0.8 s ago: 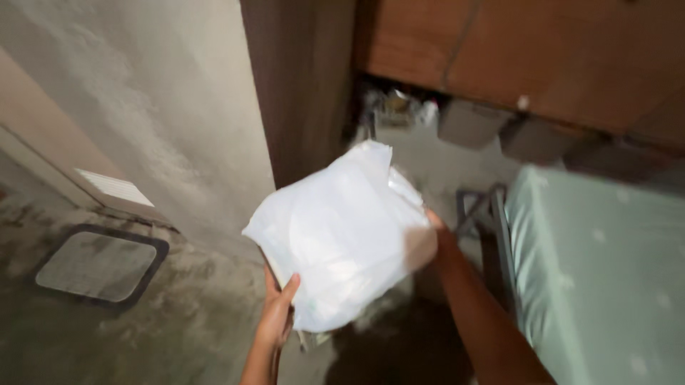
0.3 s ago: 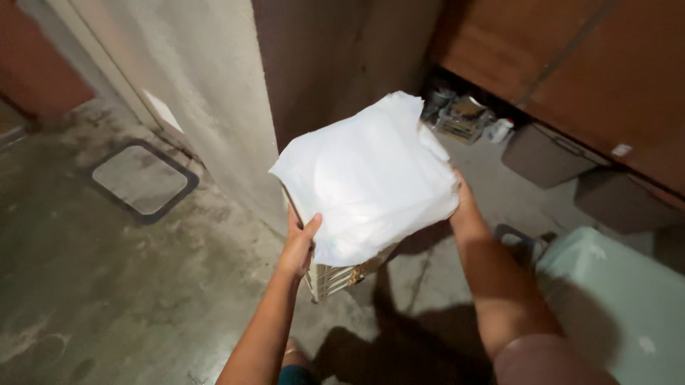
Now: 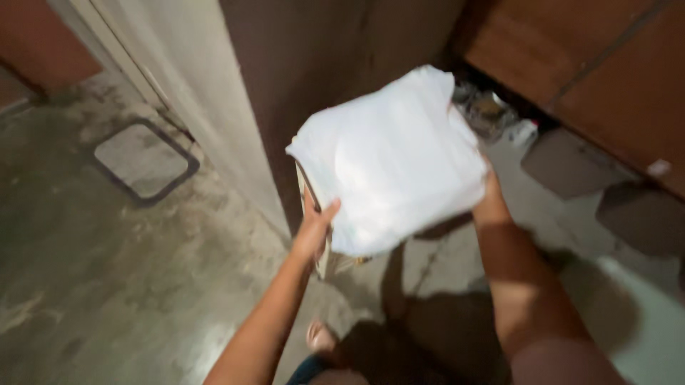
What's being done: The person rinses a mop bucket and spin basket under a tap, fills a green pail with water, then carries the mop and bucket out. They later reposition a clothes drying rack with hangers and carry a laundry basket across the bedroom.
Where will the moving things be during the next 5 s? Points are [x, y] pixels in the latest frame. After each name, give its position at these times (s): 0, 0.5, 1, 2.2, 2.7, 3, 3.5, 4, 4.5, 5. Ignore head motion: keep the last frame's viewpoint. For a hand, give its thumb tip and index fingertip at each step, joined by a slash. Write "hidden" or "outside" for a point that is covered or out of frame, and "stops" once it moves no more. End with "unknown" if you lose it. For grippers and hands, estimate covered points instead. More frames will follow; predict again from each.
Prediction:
beige drawer tower with white plastic cover: [387, 166] [381, 121] [366, 74] [337, 142] stops
left hand: [340, 202]/[315, 175] [345, 176]/[302, 160] [320, 142]/[281, 133] [264, 219]/[263, 210] [121, 363]/[111, 344] outside outside outside outside outside
right hand: [478, 140]/[457, 133] [455, 87]/[433, 92] [421, 50]/[398, 53] [294, 201]/[283, 212] [156, 303]/[144, 324] [84, 355]/[70, 379] outside outside outside outside

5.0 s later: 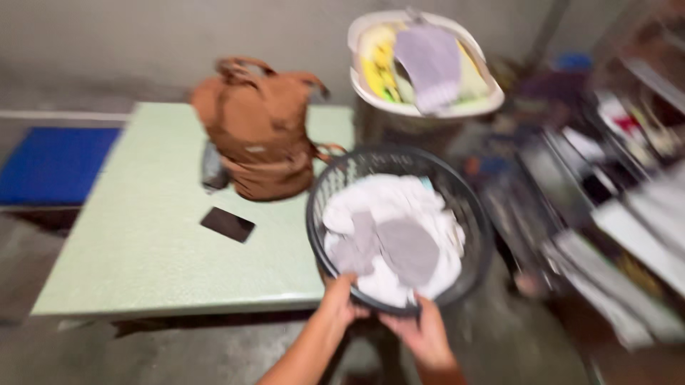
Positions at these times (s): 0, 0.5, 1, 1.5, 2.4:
black laundry basket with clothes: [398, 230] [373, 236] [166, 378] outside hidden
left hand: [357, 273]/[347, 265] [334, 289]/[331, 280] outside outside outside
right hand: [398, 300]/[398, 279] [394, 301]/[381, 300] outside outside unknown

